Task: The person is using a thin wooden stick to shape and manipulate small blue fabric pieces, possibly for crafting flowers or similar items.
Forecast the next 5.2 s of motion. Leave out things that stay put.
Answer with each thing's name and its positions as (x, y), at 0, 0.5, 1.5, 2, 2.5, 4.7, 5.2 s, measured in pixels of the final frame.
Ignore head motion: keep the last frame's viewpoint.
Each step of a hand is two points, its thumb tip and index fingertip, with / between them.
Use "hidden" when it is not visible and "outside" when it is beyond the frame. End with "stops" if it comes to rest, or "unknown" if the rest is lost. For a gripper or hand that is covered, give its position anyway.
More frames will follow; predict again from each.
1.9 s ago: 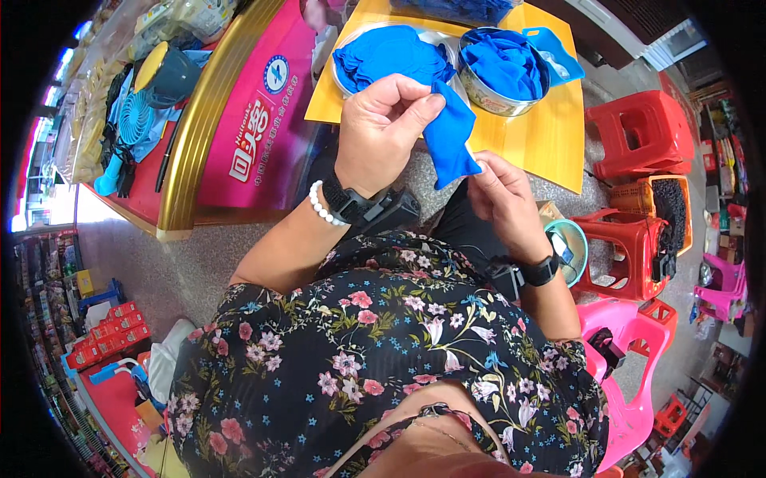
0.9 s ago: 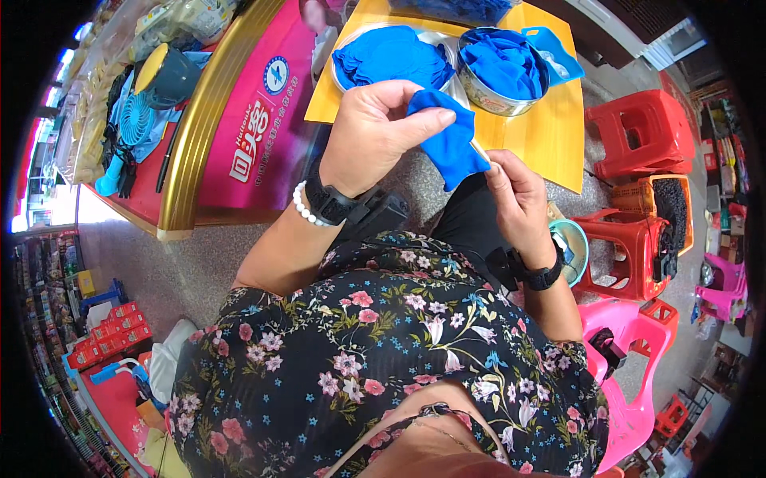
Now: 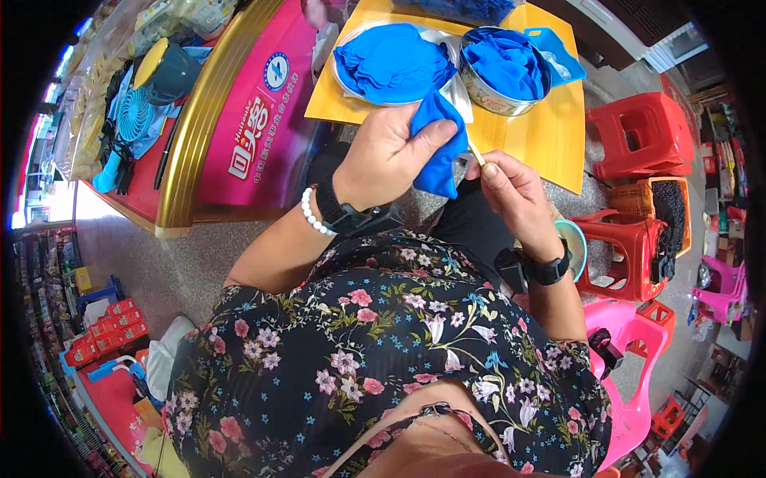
thin wooden stick: (476, 153) (483, 148) (547, 123) (548, 120) (535, 121) (501, 109) (473, 96)
small blue fabric piece: (440, 146) (412, 101) (472, 133) (466, 136) (468, 134) hidden hidden
small blue fabric piece: hidden hidden hidden hidden hidden (379, 48) (437, 135)
left hand: (451, 127)/(452, 137) (398, 81)/(410, 72) (431, 139)/(447, 145) (439, 127)/(445, 111) (441, 122)/(442, 121) (372, 58)/(367, 56) (433, 95)/(441, 88)
right hand: (486, 170)/(470, 178) (484, 174)/(481, 181) (523, 134)/(509, 125) (500, 134)/(507, 115) (505, 126)/(505, 131) (484, 135)/(483, 143) (449, 136)/(446, 120)

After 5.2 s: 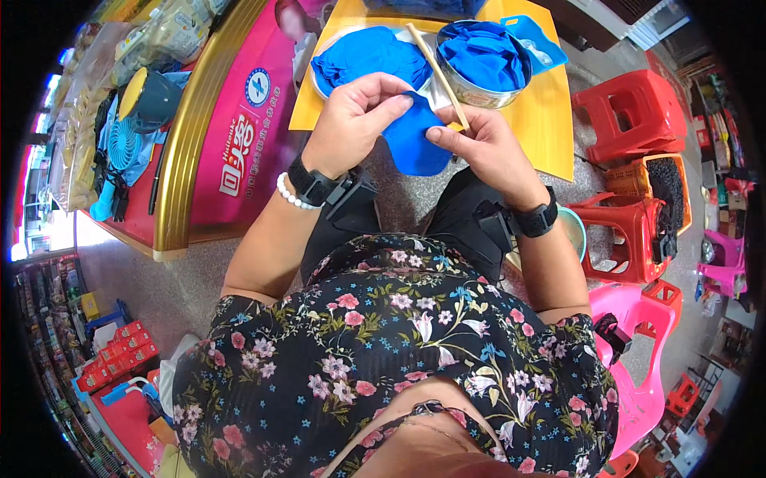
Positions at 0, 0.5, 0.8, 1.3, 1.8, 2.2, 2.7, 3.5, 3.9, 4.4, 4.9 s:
thin wooden stick: (449, 93) (494, 108) (496, 110) (500, 115) (485, 119) (480, 129) (489, 126) (479, 124) (469, 124) (466, 117) (455, 123)
small blue fabric piece: (415, 136) (442, 141) (446, 137) (460, 146) (445, 151) (434, 142) (442, 135) (428, 126) (436, 132) (446, 120) (429, 128)
left hand: (407, 97)/(415, 89) (428, 155)/(435, 147) (412, 143)/(418, 126) (419, 136)/(424, 127) (434, 143)/(439, 141) (419, 132)/(430, 128) (428, 138)/(413, 117) (428, 149)/(425, 129) (422, 130)/(423, 124) (432, 131)/(431, 122) (427, 132)/(436, 114)
right hand: (428, 136)/(424, 120) (454, 127)/(460, 129) (451, 137)/(467, 139) (448, 150)/(476, 151) (439, 161)/(462, 159) (456, 142)/(445, 142) (456, 145)/(465, 147) (434, 143)/(432, 146) (434, 146)/(441, 153) (436, 139)/(440, 150) (426, 153)/(436, 166)

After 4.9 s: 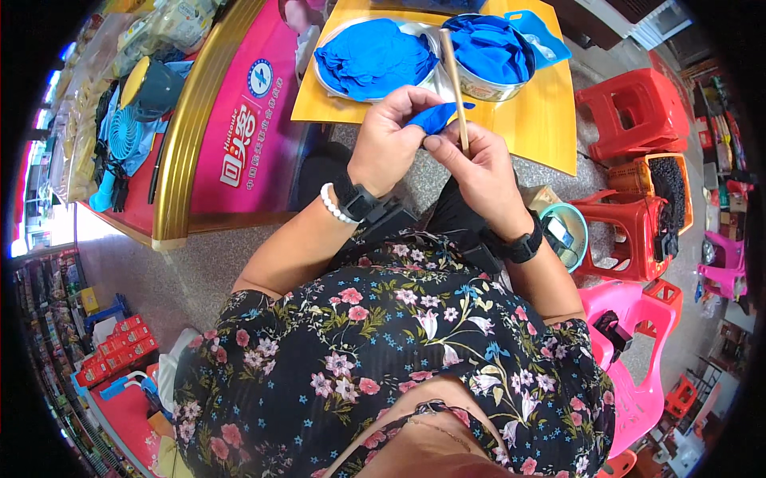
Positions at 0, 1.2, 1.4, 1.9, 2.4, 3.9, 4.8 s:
thin wooden stick: (461, 114) (487, 104) (487, 104) (478, 103) (490, 93) (500, 106) (494, 108)
small blue fabric piece: (434, 118) (424, 125) (428, 133) (428, 125) (459, 150) (439, 132) (437, 124)
left hand: (432, 122)/(442, 105) (422, 117)/(438, 103) (431, 124)/(445, 110) (427, 119)/(437, 105) (442, 135)/(464, 132) (440, 128)/(438, 121) (425, 122)/(429, 108)
right hand: (431, 142)/(441, 156) (445, 129)/(445, 128) (445, 133)/(441, 133) (440, 135)/(445, 135) (454, 124)/(455, 120) (470, 124)/(472, 130) (469, 130)/(469, 142)

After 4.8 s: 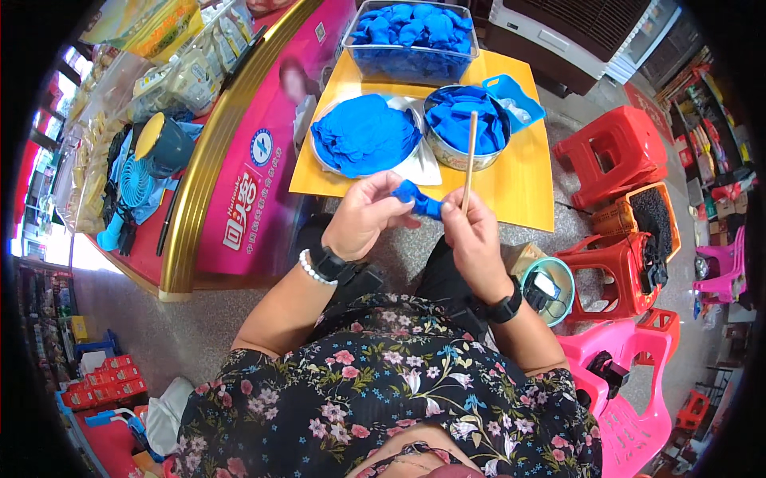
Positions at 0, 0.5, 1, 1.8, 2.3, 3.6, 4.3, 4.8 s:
thin wooden stick: (468, 182) (462, 184) (458, 177) (458, 174) (435, 190) (495, 173) (495, 170) (471, 172)
small blue fabric piece: (418, 201) (422, 211) (423, 219) (434, 208) (421, 198) (436, 208) (425, 197) (425, 207)
left hand: (407, 200)/(410, 186) (416, 221)/(412, 216) (419, 218)/(415, 217) (426, 199)/(429, 196) (410, 198)/(406, 194) (419, 198)/(428, 186) (408, 189)/(427, 188) (421, 200)/(438, 210)
right hand: (447, 204)/(447, 215) (436, 209)/(438, 199) (432, 208)/(434, 207) (436, 201)/(436, 202) (416, 216)/(428, 222) (453, 196)/(457, 194) (452, 193)/(455, 192) (441, 203)/(432, 197)

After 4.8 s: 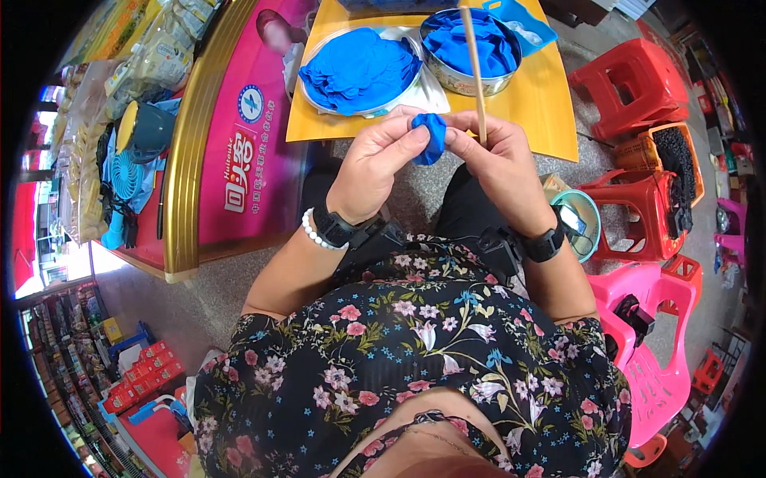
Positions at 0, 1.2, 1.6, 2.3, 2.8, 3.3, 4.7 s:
thin wooden stick: (480, 93) (502, 98) (493, 93) (493, 97) (486, 94) (502, 108) (491, 94)
small blue fabric piece: (431, 136) (436, 128) (433, 124) (429, 122) (431, 127) (406, 127) (425, 100)
left hand: (424, 128)/(446, 139) (433, 135)/(445, 129) (432, 125)/(447, 125) (413, 116)/(433, 112) (434, 127)/(446, 129) (405, 122)/(416, 110) (435, 145)/(440, 99)
right hand: (449, 131)/(438, 125) (457, 132)/(450, 127) (448, 136)/(458, 134) (450, 129)/(450, 113) (447, 136)/(459, 133) (509, 127)/(505, 114) (451, 118)/(448, 118)

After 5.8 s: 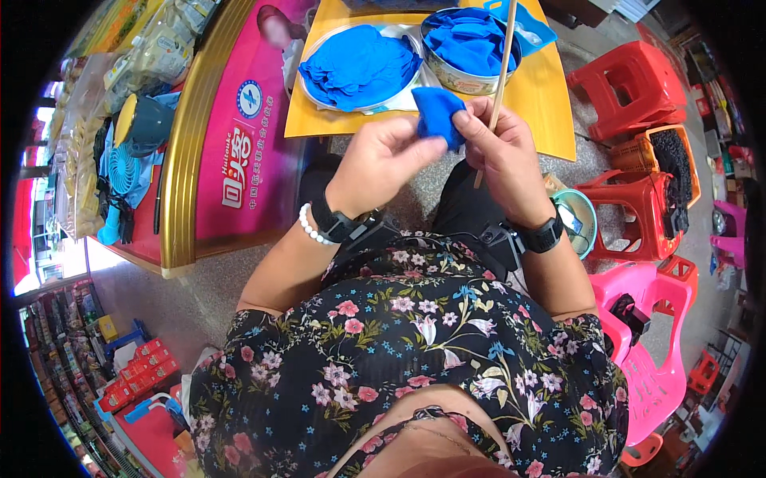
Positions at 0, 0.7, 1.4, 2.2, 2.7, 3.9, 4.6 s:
thin wooden stick: (499, 96) (478, 111) (450, 130) (456, 134) (457, 133) (457, 139) (447, 157)
small blue fabric piece: (439, 116) (441, 121) (382, 96) (414, 115) stops
left hand: (440, 149)/(449, 141) (411, 106)/(433, 91) (352, 75)/(368, 57) (417, 118)/(420, 110) (421, 116)/(422, 111) (412, 94)/(413, 89) (437, 120)/(433, 112)
right hand: (463, 116)/(460, 121) (463, 116)/(450, 128) (470, 156)/(456, 159) (470, 152)/(451, 158) (469, 148)/(452, 158) (469, 157)/(451, 165) (462, 168)/(451, 170)

